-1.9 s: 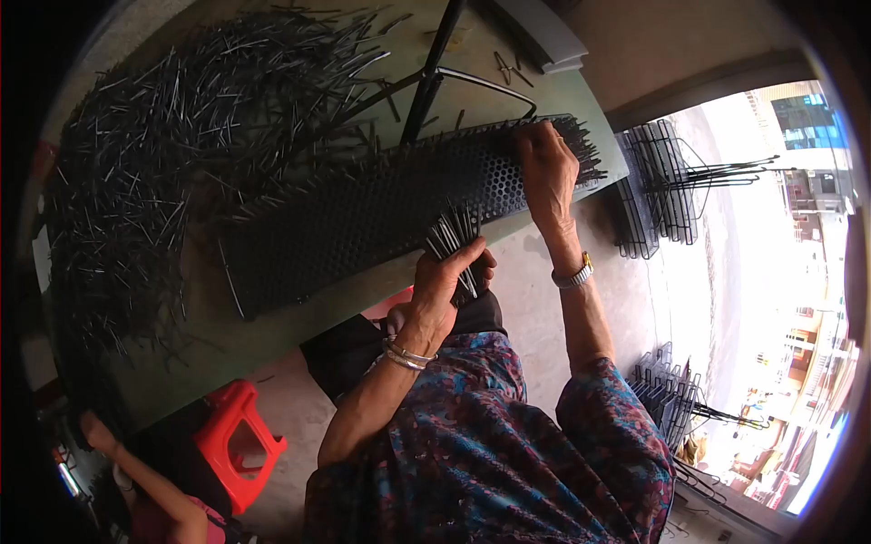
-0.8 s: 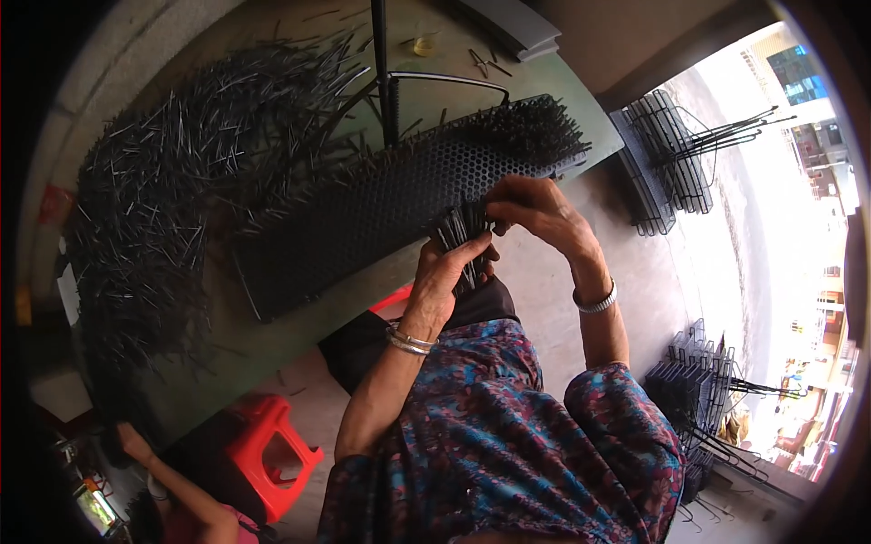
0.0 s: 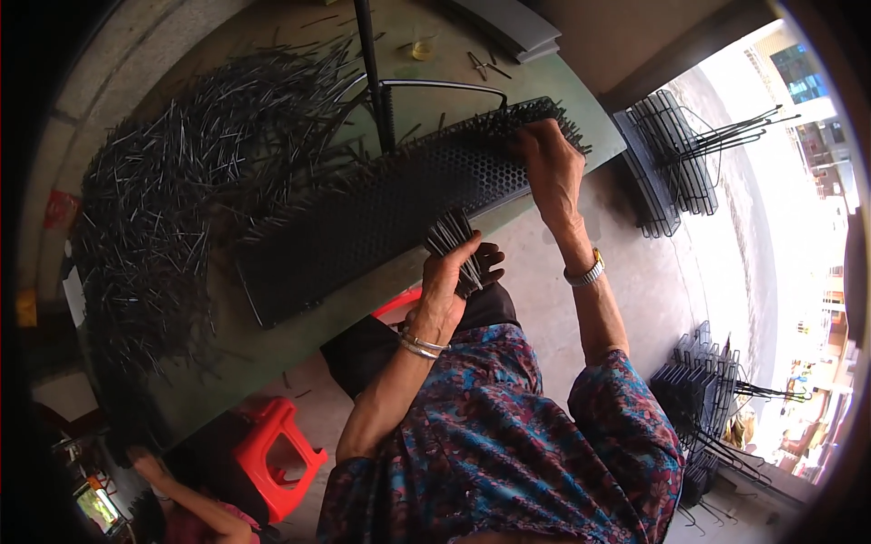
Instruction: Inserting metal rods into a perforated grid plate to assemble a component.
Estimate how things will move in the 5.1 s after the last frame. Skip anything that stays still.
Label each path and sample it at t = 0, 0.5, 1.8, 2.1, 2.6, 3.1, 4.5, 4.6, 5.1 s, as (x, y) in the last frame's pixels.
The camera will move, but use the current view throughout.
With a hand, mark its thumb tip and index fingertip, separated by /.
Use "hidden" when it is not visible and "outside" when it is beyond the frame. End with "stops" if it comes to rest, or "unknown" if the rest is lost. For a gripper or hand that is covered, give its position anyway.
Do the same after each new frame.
bundle of thin metal rods: (453, 242) (456, 243) (463, 241) (455, 235) (458, 237) (458, 241) (471, 238) stops
few thin metal rods: hidden hidden (483, 221) (493, 222) (525, 154) (513, 148) hidden hidden hidden
few thin metal rods: hidden hidden hidden hidden hidden hidden (500, 229) (502, 233) (544, 158)
left hand: (476, 237)/(481, 238) (473, 234)/(479, 238) (485, 233)/(488, 236) (477, 227)/(481, 228) (476, 228)/(480, 230) (476, 230)/(481, 231) (497, 235)/(498, 235) (495, 234)/(496, 233) (487, 228)/(490, 229)
right hand: (526, 134)/(526, 131) (515, 138)/(515, 134) (491, 211)/(491, 212) (512, 190)/(511, 191) (536, 144)/(535, 140) (520, 147)/(520, 141) (507, 213)/(504, 212) (515, 206)/(513, 205) (552, 146)/(552, 139)

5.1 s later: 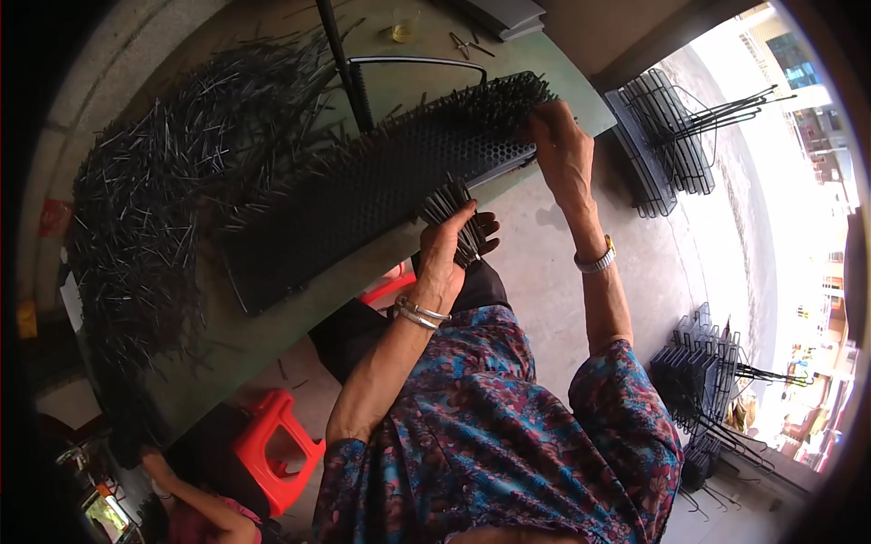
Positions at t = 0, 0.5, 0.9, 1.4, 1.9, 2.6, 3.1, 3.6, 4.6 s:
bundle of thin metal rods: (450, 212) (450, 212) (453, 212) (458, 216) (463, 219) (453, 210) (453, 214) (470, 214) (471, 221)
left hand: (471, 205)/(475, 205) (472, 204)/(476, 207) (475, 207)/(479, 210) (482, 211)/(485, 216) (489, 214)/(494, 211) (473, 198)/(476, 199) (472, 202)/(473, 205) (494, 210)/(493, 216) (502, 218)/(500, 215)
right hand: (535, 119)/(536, 112) (517, 122)/(518, 115) (516, 127)/(518, 120) (511, 127)/(515, 115) (495, 194)/(492, 191) (557, 127)/(557, 122) (536, 133)/(535, 127) (534, 128)/(533, 114) (506, 192)/(503, 191)

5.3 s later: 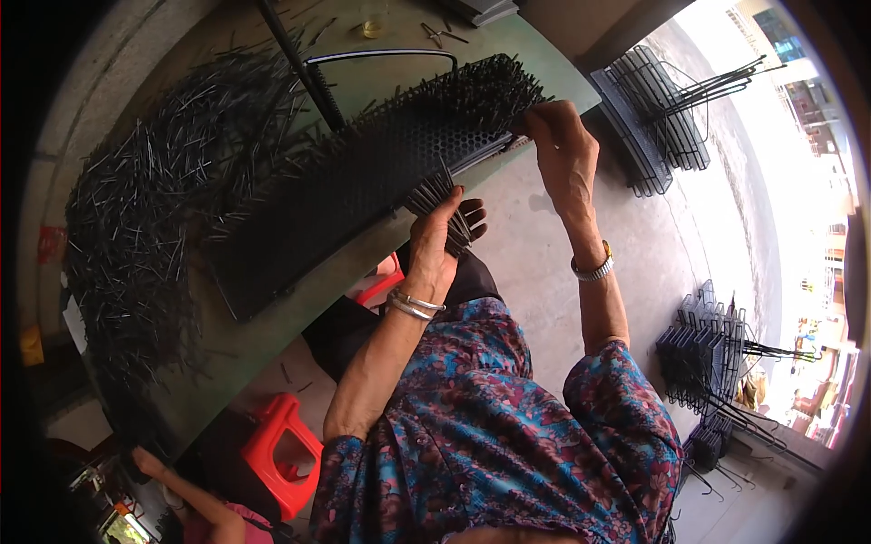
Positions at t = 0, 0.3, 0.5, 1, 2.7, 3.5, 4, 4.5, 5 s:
bundle of thin metal rods: (437, 203) (437, 204) (435, 205) (438, 206) (442, 208) (419, 212) (402, 219) (398, 216) (394, 216)
left hand: (457, 190)/(461, 193) (456, 190)/(461, 194) (457, 192)/(461, 194) (461, 198)/(467, 202) (461, 197)/(467, 200) (435, 192)/(444, 187) (419, 200)/(430, 199) (412, 199)/(421, 198) (412, 196)/(419, 193)
right hand: (532, 119)/(537, 114) (525, 111)/(526, 108) (524, 110)/(525, 106) (517, 116)/(515, 109) (469, 161)/(469, 163) (443, 80)/(450, 76) (439, 72)/(441, 68) (433, 79)/(433, 75) (419, 141)/(417, 130)

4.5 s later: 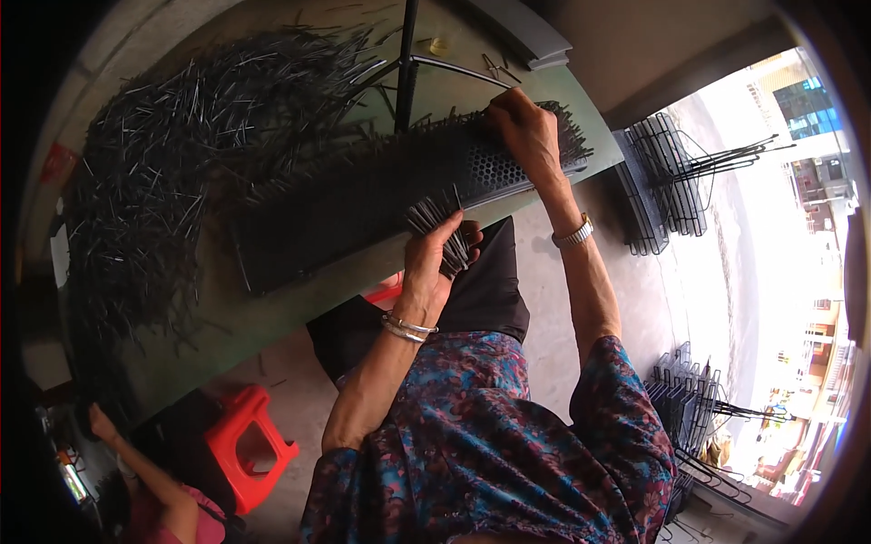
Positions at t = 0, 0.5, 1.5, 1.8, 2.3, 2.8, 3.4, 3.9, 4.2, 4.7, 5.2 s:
few thin metal rods: hidden hidden hidden hidden hidden hidden hidden (465, 211) (469, 212) (523, 141) hidden
right hand: (495, 108)/(495, 105) (477, 161)/(474, 150) (530, 128)/(528, 126) (521, 118)/(521, 116) (517, 113)/(516, 111) (507, 113)/(506, 110) (496, 127)/(501, 119) (468, 196)/(466, 195) (491, 179)/(487, 178) (531, 129)/(531, 124) (530, 128)/(528, 123)

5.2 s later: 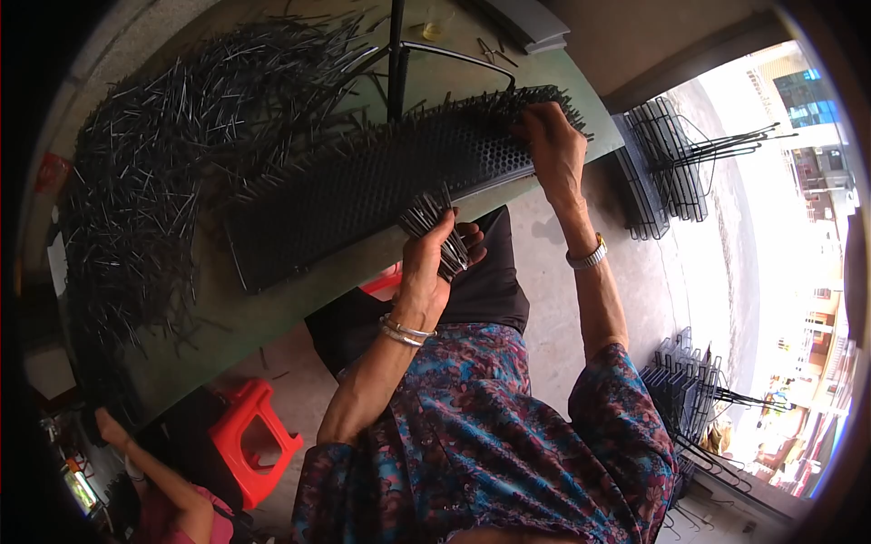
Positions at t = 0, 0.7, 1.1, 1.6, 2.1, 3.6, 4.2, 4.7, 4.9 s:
few thin metal rods: hidden hidden hidden hidden hidden hidden hidden (496, 201) (556, 150)
left hand: (447, 212)/(456, 213) (461, 212)/(469, 219) (464, 211)/(472, 217) (475, 214)/(479, 214) (459, 210)/(467, 209) (466, 211)/(475, 213) (469, 214)/(475, 216) (468, 215)/(471, 216) (454, 208)/(462, 208)
right hand: (530, 114)/(527, 108) (515, 115)/(513, 107) (503, 136)/(502, 118) (485, 191)/(482, 188) (547, 130)/(548, 124) (521, 116)/(520, 106) (500, 155)/(504, 137) (522, 175)/(520, 174) (564, 139)/(569, 135)

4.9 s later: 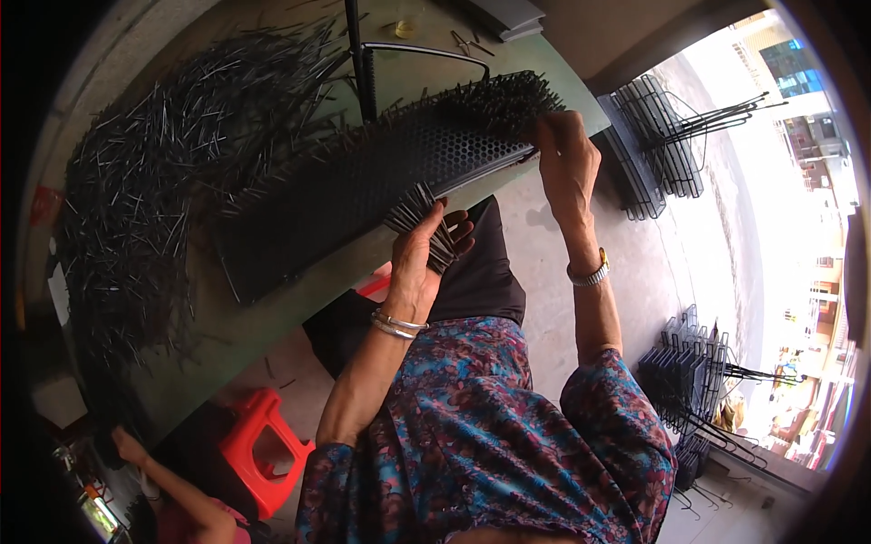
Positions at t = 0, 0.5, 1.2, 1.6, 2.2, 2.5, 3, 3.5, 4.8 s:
bundle of thin metal rods: (421, 220) (428, 217) (437, 217) (438, 220) (439, 217) (445, 220) (454, 219) (454, 224) (426, 225)
left hand: (436, 203)/(445, 203) (443, 207)/(452, 209) (462, 209)/(466, 212) (461, 210)/(466, 211) (464, 209)/(469, 212) (470, 209)/(474, 214) (480, 216)/(481, 219) (483, 221)/(485, 222) (443, 206)/(454, 205)
right hand: (541, 123)/(547, 119) (518, 123)/(517, 117) (507, 119)/(508, 113) (509, 118)/(513, 115) (513, 119)/(513, 113) (517, 123)/(519, 117) (519, 127)/(521, 114) (488, 196)/(486, 198) (518, 123)/(519, 116)

